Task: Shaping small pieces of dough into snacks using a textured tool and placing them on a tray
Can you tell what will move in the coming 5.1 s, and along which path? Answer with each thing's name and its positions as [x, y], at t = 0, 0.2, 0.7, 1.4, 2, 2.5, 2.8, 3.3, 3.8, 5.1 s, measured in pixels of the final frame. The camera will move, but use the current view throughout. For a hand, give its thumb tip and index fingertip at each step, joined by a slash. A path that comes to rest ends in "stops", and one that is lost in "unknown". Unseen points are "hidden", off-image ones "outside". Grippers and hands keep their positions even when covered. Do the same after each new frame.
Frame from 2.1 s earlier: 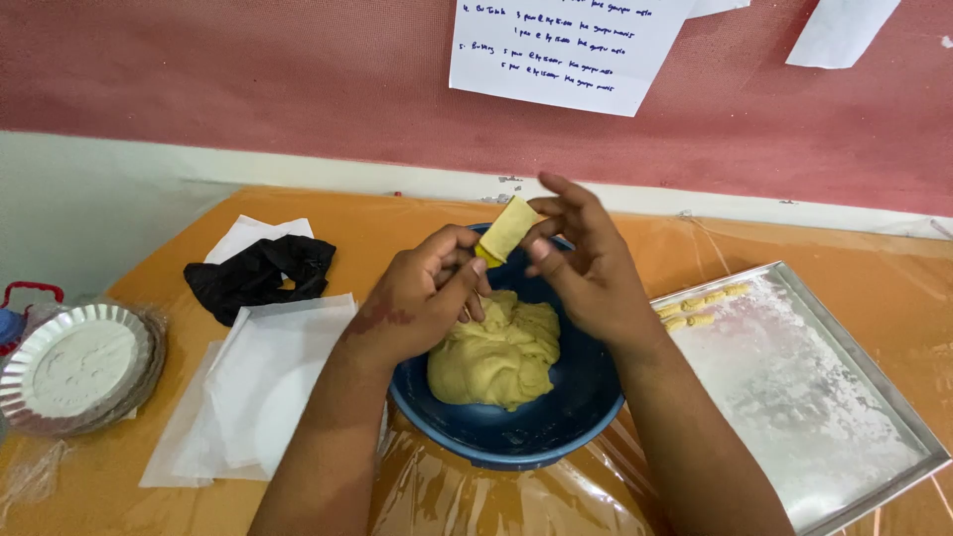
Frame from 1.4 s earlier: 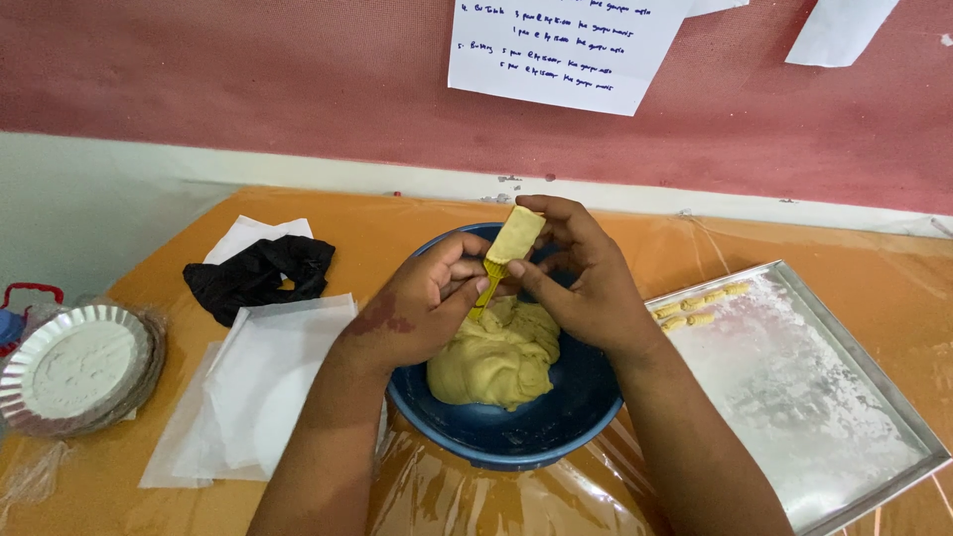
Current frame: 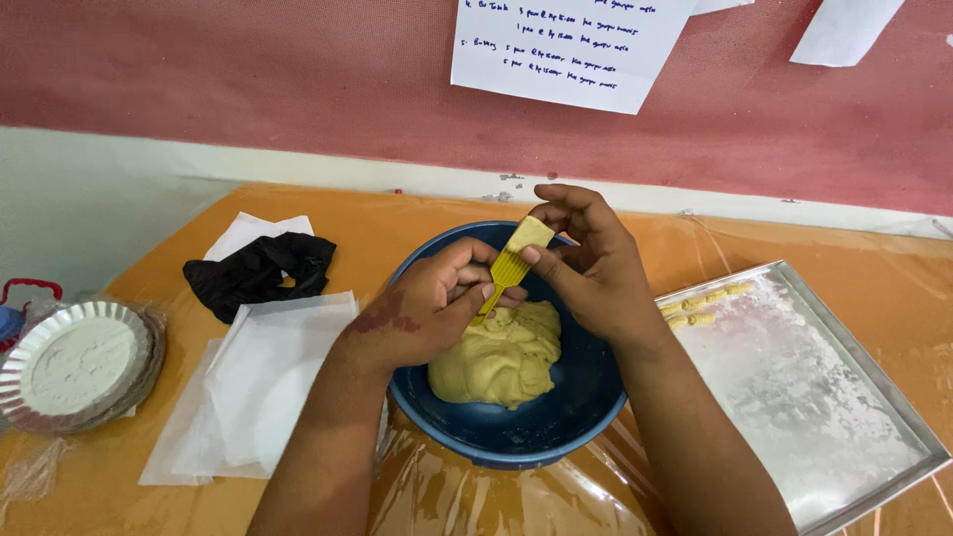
yellow ridged plastic paddle: [517, 256] [515, 258] [517, 263] [517, 259] [518, 256] [514, 257] [449, 212] [364, 192] [371, 197] [430, 183]
small piece of dough: [530, 235] [528, 237] [533, 243] [538, 236] [541, 221] [571, 196] [826, 42] [645, 237] [639, 237] [642, 312]
left hand: [485, 288]/[503, 273] [490, 286]/[508, 271] [491, 291]/[511, 276] [493, 289]/[510, 273] [489, 289]/[507, 272] [484, 290]/[502, 273] [434, 251]/[437, 225] [361, 234]/[359, 208] [359, 239]/[362, 218] [412, 219]/[421, 202]
right hand: [526, 248]/[539, 190] [522, 249]/[536, 191] [542, 229]/[555, 188] [551, 226]/[555, 202] [545, 224]/[549, 210] [576, 205]/[570, 190] [839, 57]/[804, 44] [644, 243]/[646, 237] [647, 239]/[647, 230] [485, 290]/[484, 285]

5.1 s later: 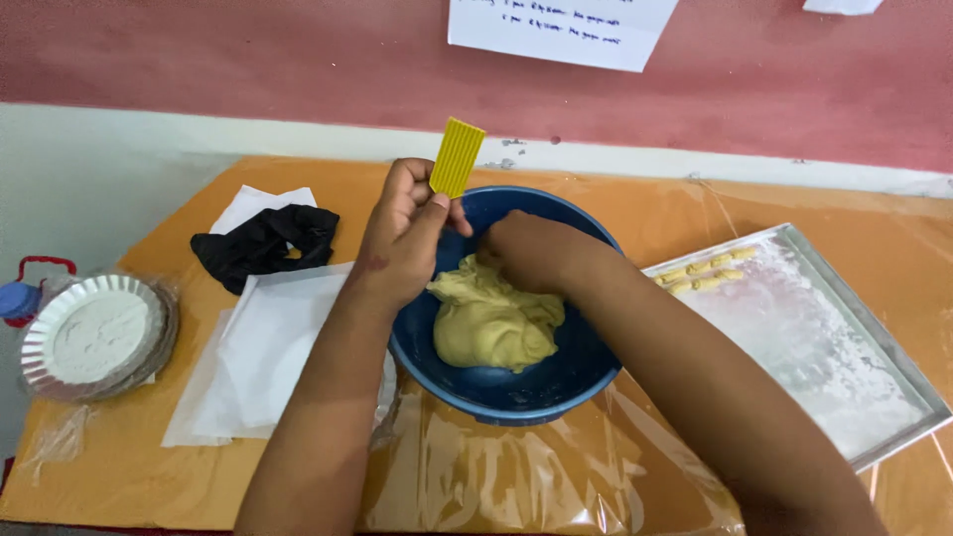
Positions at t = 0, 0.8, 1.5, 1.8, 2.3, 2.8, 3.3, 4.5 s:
yellow ridged plastic paddle: [456, 159] [482, 210] [493, 232] [491, 237] [492, 231] [491, 224] [475, 191] [493, 213]
small piece of dough: hidden hidden [496, 276] [494, 277] [494, 275] [513, 239] [525, 236] [523, 221]
left hand: [437, 197]/[446, 179] [470, 257]/[463, 231] [480, 279]/[476, 231] [476, 284]/[476, 228] [475, 280]/[471, 231] [469, 260]/[473, 236] [461, 231]/[472, 209] [476, 249]/[493, 248]
right hand: [505, 271]/[503, 267] [506, 282]/[486, 262] [492, 290]/[485, 279] [494, 275]/[477, 276] [502, 264]/[494, 263] [500, 243]/[496, 229] [500, 236]/[510, 236] [521, 205]/[511, 204]

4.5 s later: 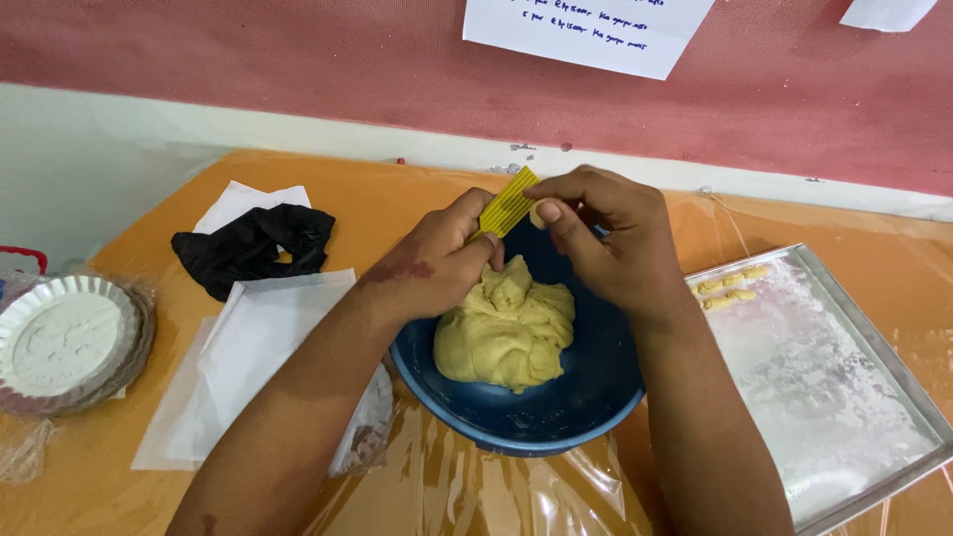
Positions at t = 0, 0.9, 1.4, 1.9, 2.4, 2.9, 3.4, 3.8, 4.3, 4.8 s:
yellow ridged plastic paddle: [508, 204] [520, 199] [508, 210] [506, 214] [505, 222] [499, 214] [501, 222] [503, 220] [493, 219] [490, 226]
small piece of dough: [541, 213] [516, 212] [519, 217] [524, 220] [531, 223] [527, 209] [523, 224] [525, 227] [521, 206] [515, 216]
left hand: [488, 243]/[507, 242] [506, 210]/[503, 238] [510, 217]/[501, 242] [510, 223]/[496, 249] [516, 234]/[495, 253] [503, 217]/[494, 246] [516, 226]/[486, 255] [507, 216]/[482, 261] [501, 225]/[488, 250] [513, 234]/[486, 259]
right hand: [539, 196]/[528, 194] [536, 201]/[544, 150] [532, 210]/[529, 185] [544, 197]/[522, 192] [544, 195]/[531, 189] [525, 209]/[512, 191] [532, 211]/[517, 205] [530, 214]/[519, 208] [529, 213]/[520, 198] [535, 211]/[522, 206]

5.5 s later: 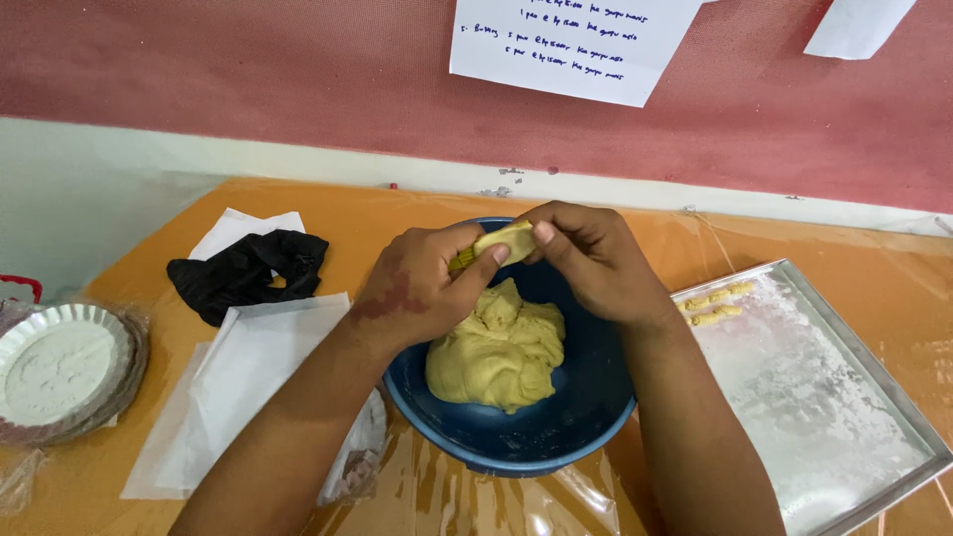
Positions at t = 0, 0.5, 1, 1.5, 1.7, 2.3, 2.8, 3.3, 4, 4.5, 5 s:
yellow ridged plastic paddle: [479, 249] [480, 238] [490, 241] [503, 233] [505, 240] [483, 264] [473, 247] [476, 251] [466, 251] [467, 255] [479, 244]
left hand: [495, 243]/[477, 276] [491, 242]/[478, 275] [496, 250]/[482, 277] [488, 240]/[485, 272] [496, 250]/[493, 279] [501, 270]/[501, 270] [489, 246]/[490, 263] [491, 253]/[493, 264] [491, 247]/[481, 266] [499, 245]/[473, 278] [490, 243]/[490, 271]
right hand: [535, 221]/[512, 241] [518, 234]/[502, 219] [539, 214]/[519, 223] [526, 225]/[512, 225] [527, 227]/[518, 231] [517, 235]/[511, 241] [528, 227]/[513, 213] [514, 231]/[506, 215] [540, 229]/[517, 223] [515, 242]/[504, 238] [532, 224]/[517, 218]

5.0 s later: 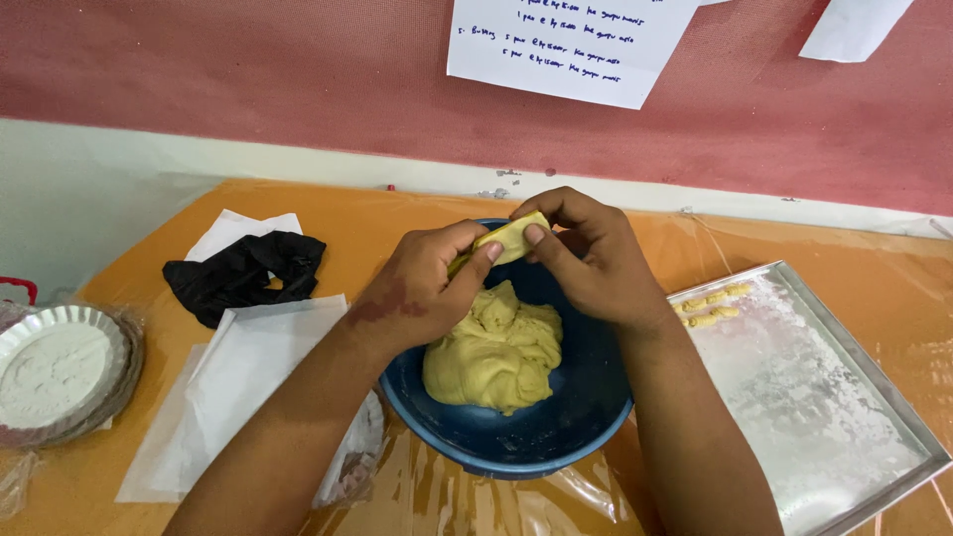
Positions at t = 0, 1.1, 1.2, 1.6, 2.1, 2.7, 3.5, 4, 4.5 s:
left hand: [487, 244]/[487, 272] [489, 243]/[478, 279] [490, 240]/[486, 277] [505, 265]/[485, 285] [493, 256]/[493, 276] [482, 245]/[497, 264] [482, 245]/[501, 260] [474, 241]/[496, 268] [488, 248]/[491, 281]
right hand: [529, 225]/[514, 220] [520, 233]/[507, 232] [524, 229]/[512, 236] [516, 237]/[509, 247] [519, 234]/[510, 207] [538, 217]/[527, 185] [544, 212]/[525, 189] [549, 207]/[526, 207] [516, 239]/[508, 233]

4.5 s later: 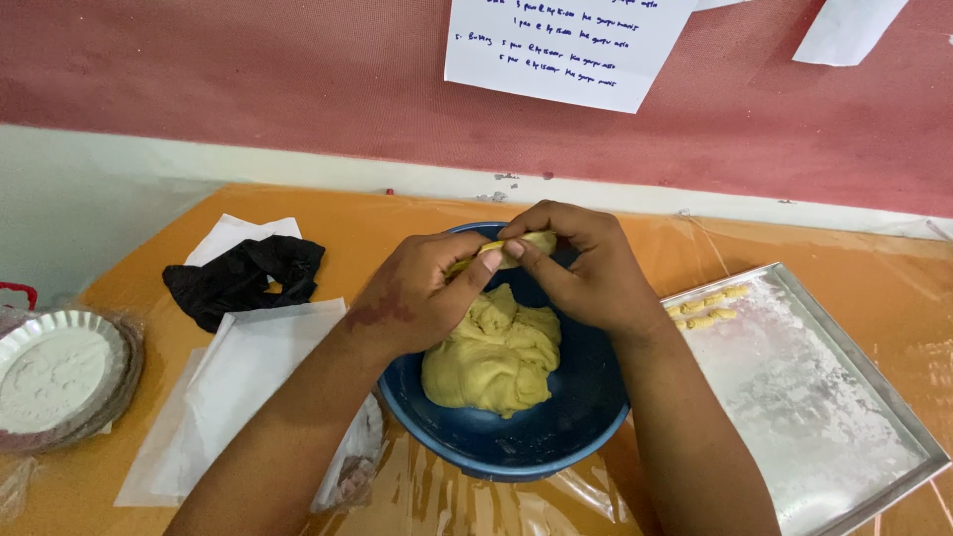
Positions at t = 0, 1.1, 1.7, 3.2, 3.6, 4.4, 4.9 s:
yellow ridged plastic paddle: [485, 250] [457, 252] [462, 257] [467, 256] [462, 259] [473, 249] [460, 259]
small piece of dough: [518, 249] [499, 230] [506, 232] [508, 244] [507, 241] stops
left hand: [485, 251]/[489, 284] [480, 250]/[477, 271] [493, 261]/[488, 275] [485, 246]/[471, 290] [490, 254]/[467, 290] [479, 247]/[475, 293] [483, 246]/[477, 286]
right hand: [513, 242]/[505, 236] [524, 237]/[511, 187] [523, 236]/[511, 193] [518, 235]/[510, 221] [513, 248]/[507, 230] [513, 241]/[507, 208] [510, 261]/[497, 203]

